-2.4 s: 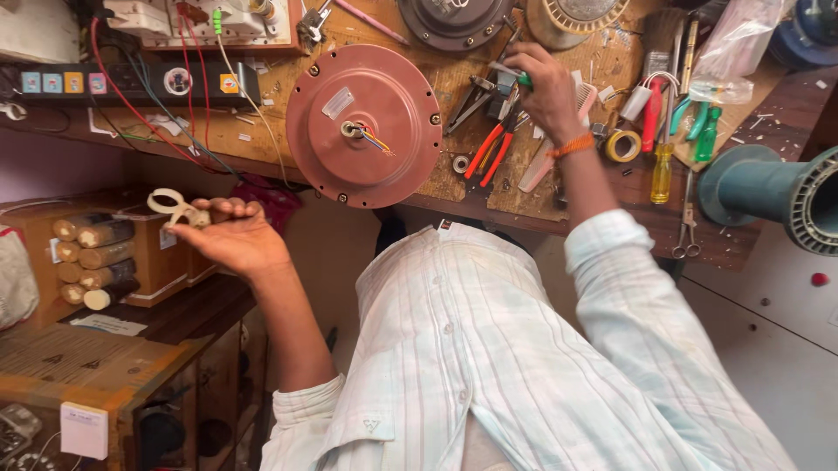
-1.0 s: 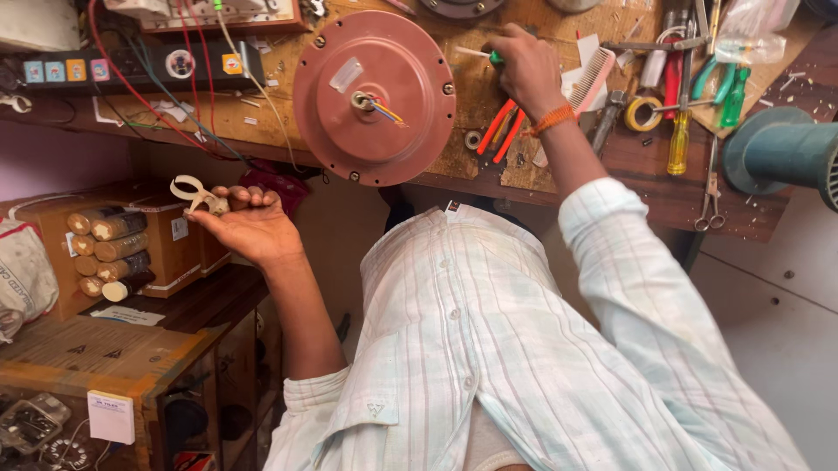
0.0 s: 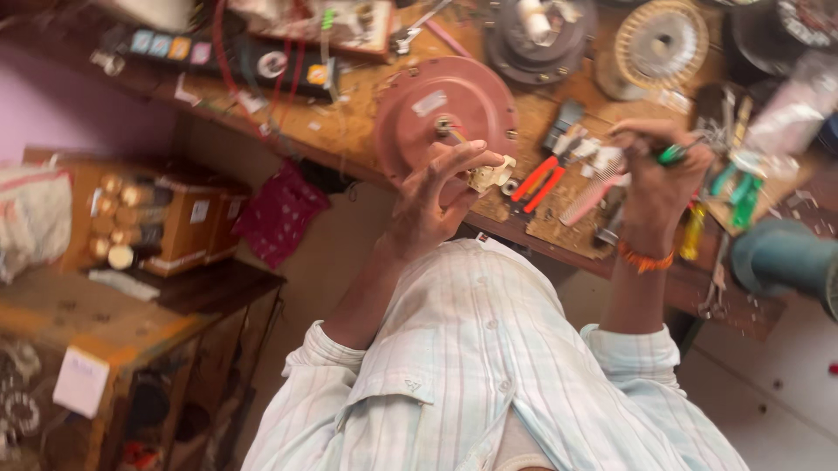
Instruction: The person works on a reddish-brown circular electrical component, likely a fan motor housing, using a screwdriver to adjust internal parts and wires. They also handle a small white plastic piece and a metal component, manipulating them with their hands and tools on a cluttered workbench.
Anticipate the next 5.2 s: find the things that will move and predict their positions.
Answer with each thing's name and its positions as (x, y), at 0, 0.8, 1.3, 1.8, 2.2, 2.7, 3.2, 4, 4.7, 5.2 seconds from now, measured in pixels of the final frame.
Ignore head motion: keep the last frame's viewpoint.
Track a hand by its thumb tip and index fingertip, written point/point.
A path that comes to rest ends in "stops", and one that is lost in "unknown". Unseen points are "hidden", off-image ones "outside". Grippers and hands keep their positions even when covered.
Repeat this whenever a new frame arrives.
green-handled screwdriver: (669, 156) (579, 217) (611, 205) (635, 195) (651, 189) (659, 190) (615, 180) (634, 183) (636, 208) (637, 220)
white plastic ring clamp: (491, 174) hidden hidden hidden (656, 176) (649, 169) (630, 152) (639, 156) hidden hidden
left hand: (481, 189)/(473, 141) (524, 210)/(556, 185) (547, 242)/(587, 217) (488, 198)/(488, 169) (352, 146)/(351, 94) (406, 132)/(409, 120) (399, 138)/(404, 127) (426, 120)/(424, 90) (588, 185)/(629, 170) (608, 203)/(661, 187)
right hand: (619, 134)/(619, 131) (539, 206)/(551, 200) (561, 224)/(543, 209) (643, 167)/(625, 172) (690, 171)/(672, 167) (678, 164)/(663, 163) (653, 154)/(636, 157) (661, 164)/(641, 163) (649, 193)/(629, 193) (632, 204)/(623, 200)

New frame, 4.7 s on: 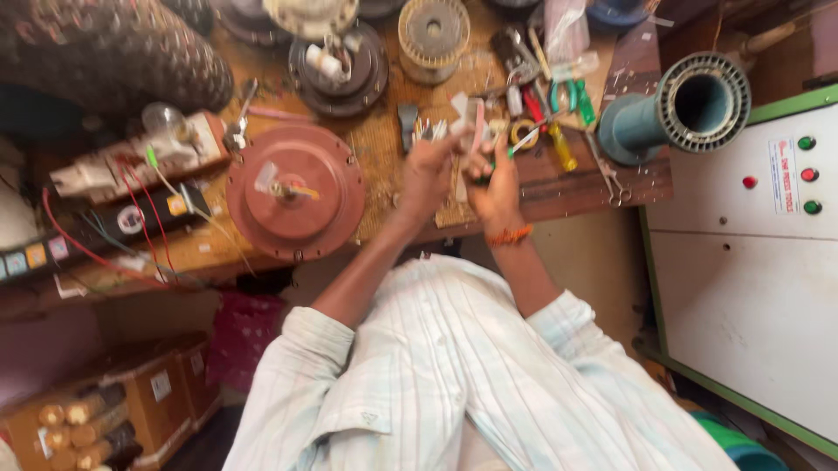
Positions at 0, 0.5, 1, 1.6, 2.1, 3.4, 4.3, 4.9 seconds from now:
green-handled screwdriver: (508, 153) (515, 162) (514, 160) (498, 134) (515, 137) (500, 130) (383, 177) (343, 179)
white plastic ring clamp: hidden hidden (512, 137) (483, 116) (498, 122) (466, 121) (336, 180) (302, 177)
left hand: (450, 159)/(470, 129) (480, 162)/(506, 127) (223, 205)/(225, 172) (274, 186)/(269, 162) (295, 181)/(292, 162) (297, 198)/(281, 194) (303, 186)/(291, 163) (309, 196)/(285, 181)
right hand: (509, 136)/(495, 145) (502, 152)/(494, 153) (523, 138)/(512, 150) (505, 121)/(482, 105) (515, 126)/(503, 129) (480, 126)/(479, 120) (352, 182)/(338, 171) (317, 190)/(312, 172)

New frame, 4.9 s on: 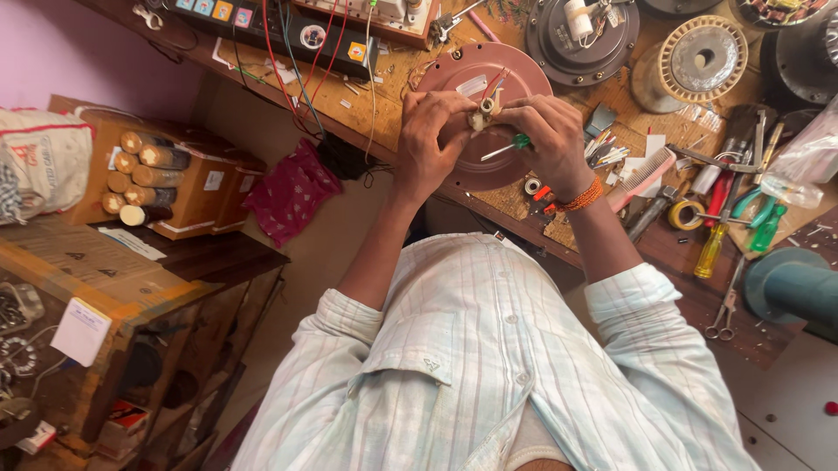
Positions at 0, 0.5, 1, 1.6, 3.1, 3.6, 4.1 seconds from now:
green-handled screwdriver: (519, 141) (524, 136) (533, 121) (530, 112) (516, 114) (626, 100) (540, 143)
left hand: (474, 132)/(470, 106) (479, 127)/(473, 104) (487, 127)/(494, 80) (501, 130)/(491, 79) (493, 132)/(474, 93) (486, 128)/(477, 93) (481, 118)/(470, 91)
right hand: (488, 133)/(500, 115) (500, 125)/(506, 107) (507, 114)/(535, 98) (504, 110)/(514, 102) (494, 115)/(498, 103) (615, 86)/(604, 86) (534, 151)/(549, 132)

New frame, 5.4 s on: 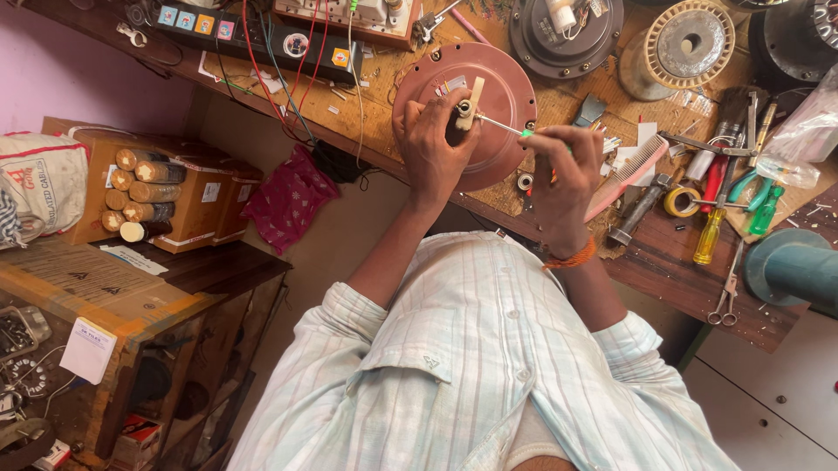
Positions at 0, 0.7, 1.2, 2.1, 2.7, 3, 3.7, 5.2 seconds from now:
green-handled screwdriver: (525, 133) (530, 123) (522, 118) (514, 115) (516, 112) (511, 116) (525, 128) (527, 135)
white plastic ring clamp: (470, 103) (465, 102) (458, 100) (448, 97) (445, 99) (442, 102) (463, 111) (477, 103)
left hand: (477, 120)/(467, 90) (473, 119)/(462, 93) (468, 119)/(458, 90) (459, 112)/(449, 86) (454, 112)/(444, 87) (449, 115)/(441, 91) (466, 122)/(461, 91) (481, 115)/(480, 81)
right hand: (533, 144)/(527, 137) (537, 125)/(569, 81) (525, 125)/(538, 97) (515, 117)/(544, 88) (509, 116)/(545, 82) (508, 119)/(539, 86) (524, 131)/(552, 107) (535, 129)/(541, 115)

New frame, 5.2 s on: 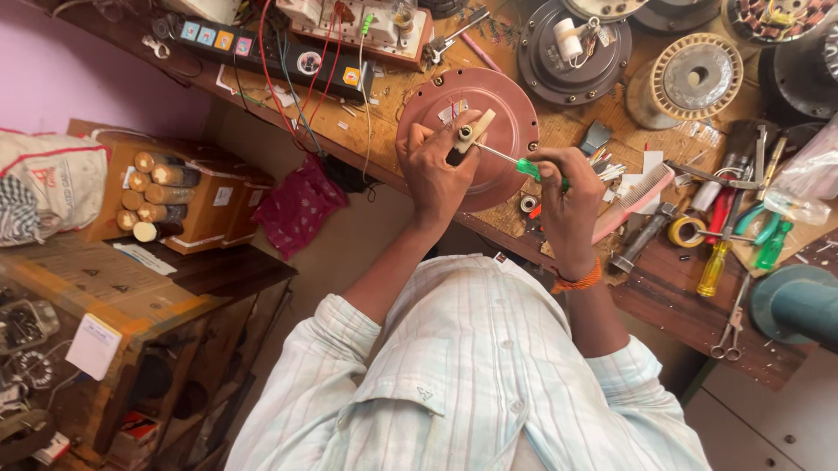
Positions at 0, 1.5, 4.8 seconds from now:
green-handled screwdriver: (524, 166) (517, 177) (606, 292)
right hand: (532, 160)/(538, 147) (517, 187)/(513, 162) (655, 278)/(645, 280)

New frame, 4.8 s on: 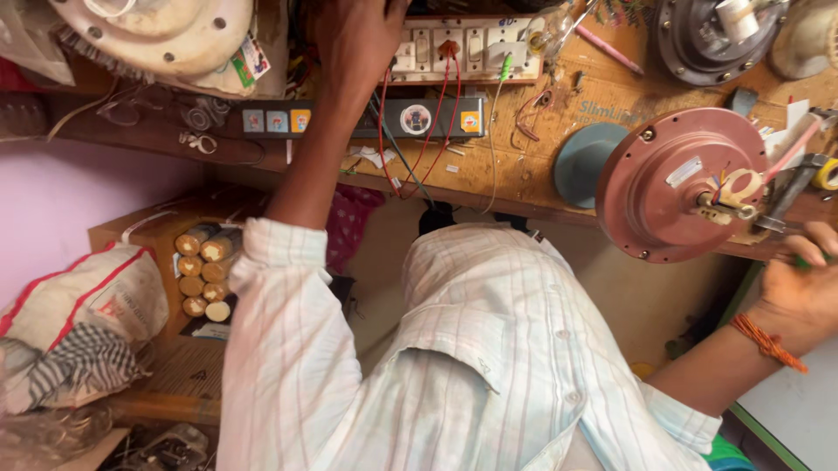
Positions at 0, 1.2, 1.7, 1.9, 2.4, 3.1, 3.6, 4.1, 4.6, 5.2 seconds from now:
green-handled screwdriver: (799, 260) outside outside outside outside outside outside outside outside outside
small terminal connector block: hidden (824, 274) (820, 281) (799, 270) (808, 273) (810, 268) (801, 259) (785, 246) (791, 233) (768, 234)

